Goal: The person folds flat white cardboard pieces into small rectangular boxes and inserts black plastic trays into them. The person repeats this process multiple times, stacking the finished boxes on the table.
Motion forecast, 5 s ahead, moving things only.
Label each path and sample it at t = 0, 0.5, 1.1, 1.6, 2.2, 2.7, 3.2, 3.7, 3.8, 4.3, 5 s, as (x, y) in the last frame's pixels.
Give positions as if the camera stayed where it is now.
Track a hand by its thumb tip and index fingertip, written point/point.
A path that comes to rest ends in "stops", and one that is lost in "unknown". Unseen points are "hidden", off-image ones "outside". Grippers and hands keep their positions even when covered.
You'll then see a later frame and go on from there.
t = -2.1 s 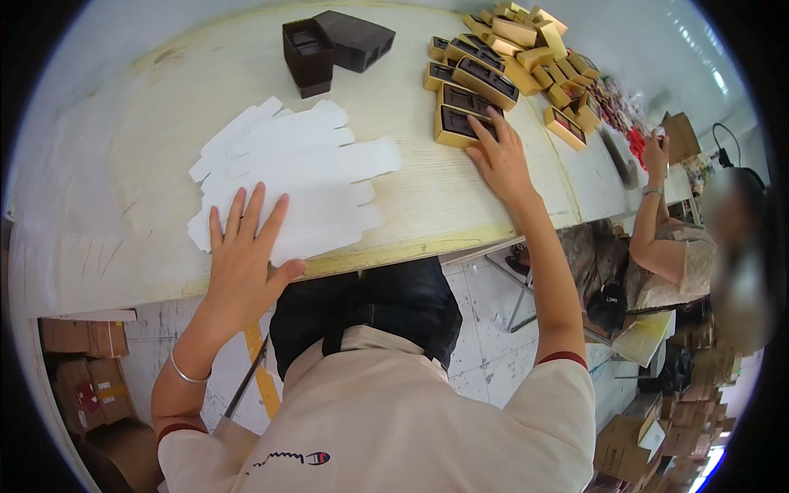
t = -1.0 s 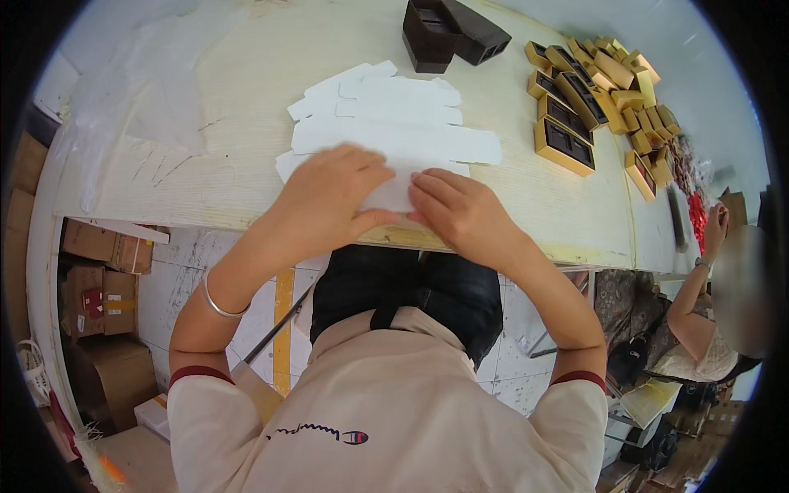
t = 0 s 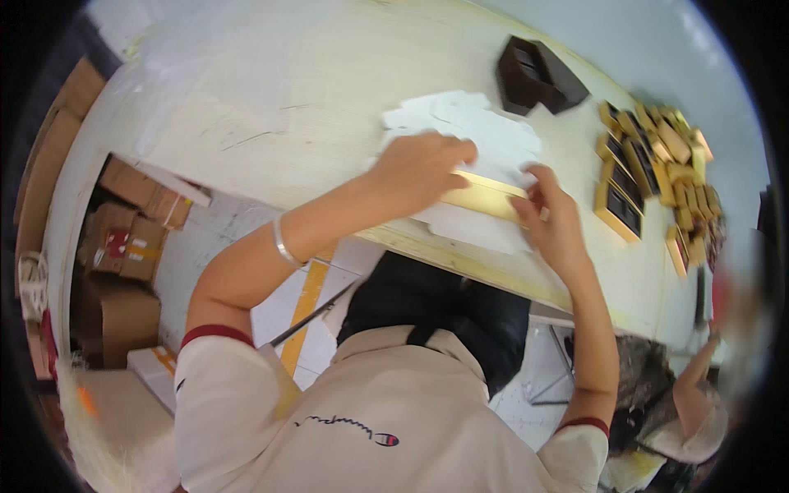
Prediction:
white and gold cardboard box blank: (459, 173) (472, 164) (512, 122) (455, 199) (466, 178) (470, 171) (466, 175) (472, 195) (470, 188) (472, 186) (475, 164)
left hand: (463, 177)/(455, 170) (454, 189)/(452, 183) (506, 161)/(491, 124) (481, 162)/(486, 150) (452, 227)/(463, 203) (449, 190)/(442, 179) (428, 144)/(467, 138) (437, 234)/(451, 212) (450, 233)/(460, 211) (465, 223)/(459, 210) (478, 201)/(467, 197)
right hand: (515, 203)/(521, 177) (504, 205)/(502, 200) (502, 171)/(512, 167) (509, 256)/(506, 234) (478, 198)/(485, 181) (488, 198)/(486, 192) (491, 216)/(480, 198) (473, 231)/(485, 220) (469, 229)/(479, 215) (494, 267)/(483, 211) (476, 219)/(480, 210)

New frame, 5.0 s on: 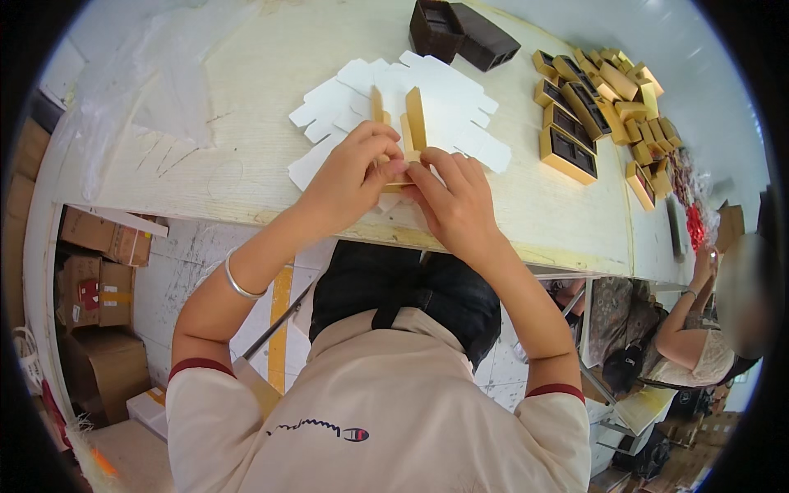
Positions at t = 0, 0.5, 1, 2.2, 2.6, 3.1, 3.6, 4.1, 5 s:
white and gold cardboard box blank: (396, 133) (416, 144) (400, 157) (386, 144) (387, 132) (387, 133) (390, 145) (407, 136) (420, 149)
black plastic tray: hidden hidden hidden hidden hidden hidden hidden (427, 13) (423, 133)
left hand: (406, 169)/(395, 168) (374, 184)/(377, 171) (389, 207)/(383, 183) (386, 191)/(382, 187) (385, 165)/(387, 152) (391, 188)/(380, 178) (348, 162)/(386, 98) (383, 177)/(382, 109) (386, 184)/(389, 118)
right hand: (409, 188)/(410, 178) (459, 143)/(456, 124) (456, 189)/(435, 163) (433, 226)/(412, 187) (402, 167)/(408, 142) (404, 183)/(400, 182) (453, 133)/(431, 122) (440, 37)/(444, 34) (474, 162)/(460, 134)

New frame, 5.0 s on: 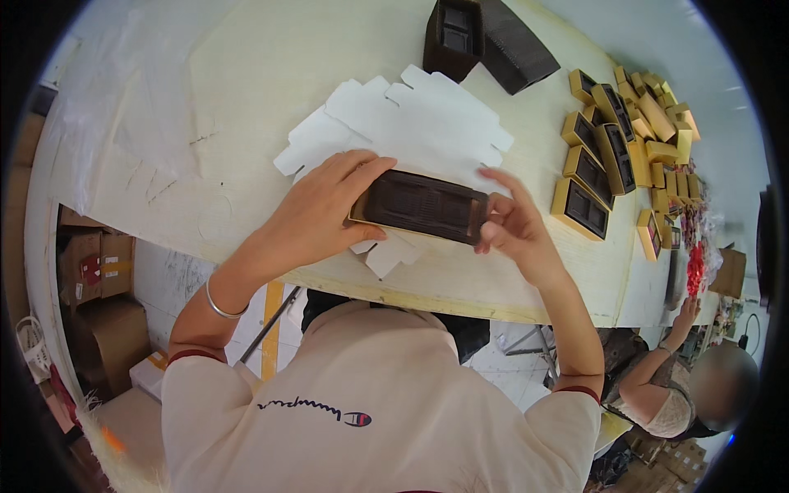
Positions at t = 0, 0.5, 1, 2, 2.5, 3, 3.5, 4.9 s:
white and gold cardboard box blank: (417, 216) (412, 222) (409, 217) (417, 220) (573, 225) (574, 215) stops
black plastic tray: (422, 206) (417, 215) (412, 211) (420, 213) (581, 224) (582, 213) stops
white and gold cardboard box blank: (401, 142) (401, 142) (401, 142) (401, 142) (400, 148) (390, 162) (385, 149) (391, 165)
left hand: (379, 235)/(389, 162) (377, 249)/(405, 160) (394, 242)/(414, 169) (386, 259)/(420, 195) (373, 230)/(381, 164) (363, 188)/(361, 172) (362, 185)/(357, 178) (383, 226)/(390, 197)
right hand: (475, 232)/(466, 190) (470, 251)/(449, 216) (448, 260)/(457, 238) (431, 260)/(443, 188) (578, 253)/(595, 231) (436, 198)/(433, 175) (426, 193)/(427, 187) (424, 184)/(429, 176)

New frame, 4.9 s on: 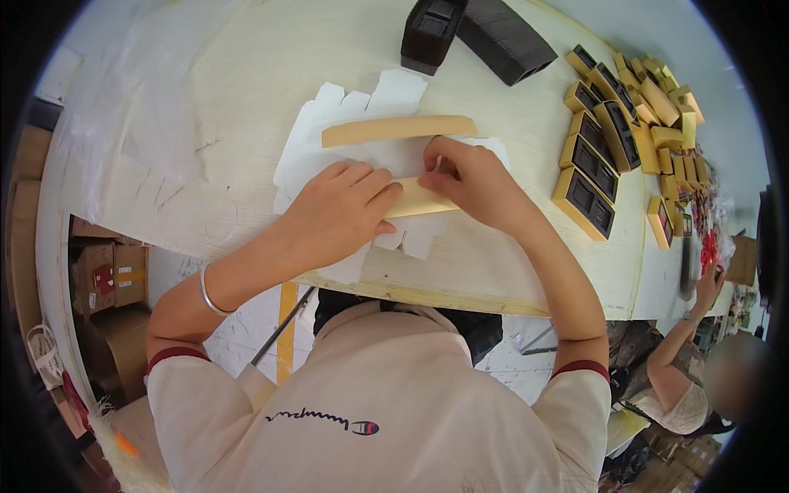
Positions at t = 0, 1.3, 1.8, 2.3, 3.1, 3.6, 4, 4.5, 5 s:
white and gold cardboard box blank: (394, 163) (393, 174) (395, 177) (387, 171) (381, 147) (383, 147) (393, 151) (383, 178) (382, 169)
left hand: (388, 223)/(393, 192) (357, 220)/(377, 202) (392, 225)/(391, 210) (387, 223)/(376, 221) (380, 185)/(381, 164) (378, 210)/(375, 203) (320, 177)/(342, 157) (356, 241)/(363, 215) (386, 229)/(384, 220)
right hand: (427, 180)/(433, 171) (425, 224)/(419, 209) (400, 231)/(404, 196) (414, 243)/(403, 210) (415, 217)/(394, 186) (405, 217)/(393, 205) (463, 179)/(467, 173) (433, 235)/(412, 207) (416, 237)/(408, 209)

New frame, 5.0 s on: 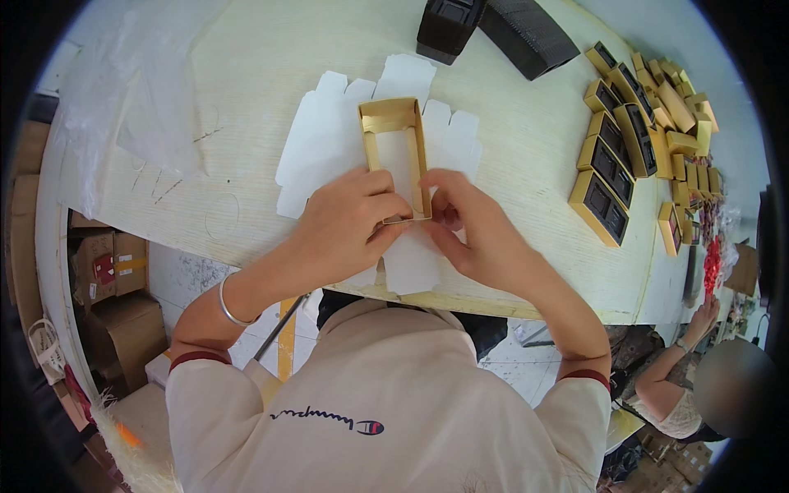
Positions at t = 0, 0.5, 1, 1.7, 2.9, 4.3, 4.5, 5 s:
white and gold cardboard box blank: (397, 166) (398, 167) (394, 159) (397, 166) (398, 156) (408, 163) (413, 160) (401, 179)
black plastic tray: (451, 14) (451, 14) (451, 14) (451, 14) (456, 2) (401, 186) (411, 179) (403, 170)
left hand: (398, 228)/(396, 218) (384, 231)/(390, 216) (387, 212)/(392, 192) (387, 229)/(380, 226) (364, 199)/(359, 135) (352, 194)/(383, 136) (360, 192)/(389, 125) (352, 196)/(385, 124)
right hand: (429, 238)/(422, 209) (420, 245)/(417, 221) (414, 227)/(407, 210) (404, 121)/(401, 109) (459, 34)/(468, 30) (479, 215)/(450, 155) (478, 219)/(455, 166) (457, 215)/(437, 167)

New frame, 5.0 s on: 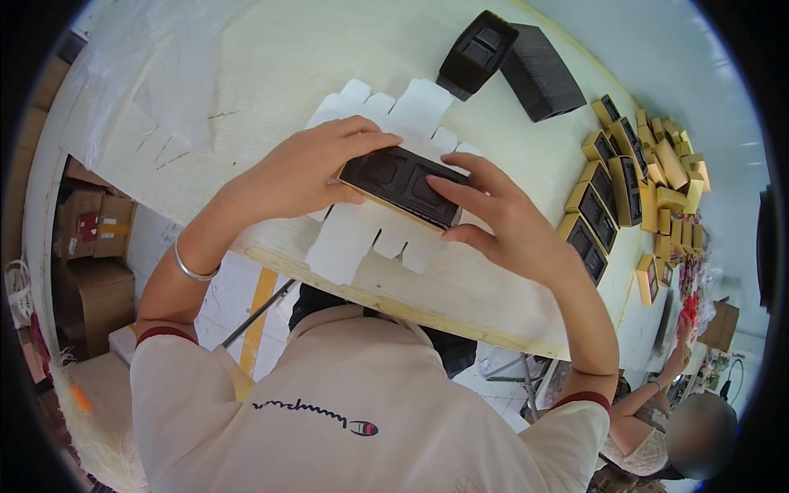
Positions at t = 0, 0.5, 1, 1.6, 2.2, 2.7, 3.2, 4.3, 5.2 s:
white and gold cardboard box blank: (401, 194) (410, 189) (414, 198) (575, 161) stops
black plastic tray: (404, 185) (413, 185) (414, 193) (577, 154) stops
white and gold cardboard box blank: (380, 179) (380, 179) (380, 179) (403, 184) (426, 186) (436, 179) (464, 151) (466, 123) (464, 183)
stack of flat white cardboard blanks: (380, 179) (380, 179) (380, 179) (403, 184) (425, 186) (434, 179) (459, 153) (450, 180) (450, 180)
left hand: (351, 202)/(395, 139) (402, 214)/(422, 146) (387, 242)/(415, 140) (377, 232)/(386, 158) (368, 199)/(359, 131) (369, 253)/(389, 216) (437, 228)/(449, 191) (443, 143)/(438, 139) (461, 140)/(477, 132)
right hand: (447, 235)/(436, 187) (441, 245)/(447, 181) (415, 243)/(433, 186) (557, 247)/(576, 222) (488, 236)/(507, 196) (491, 129)/(484, 105) (488, 229)/(492, 192) (480, 162)/(479, 155) (504, 247)/(511, 223)

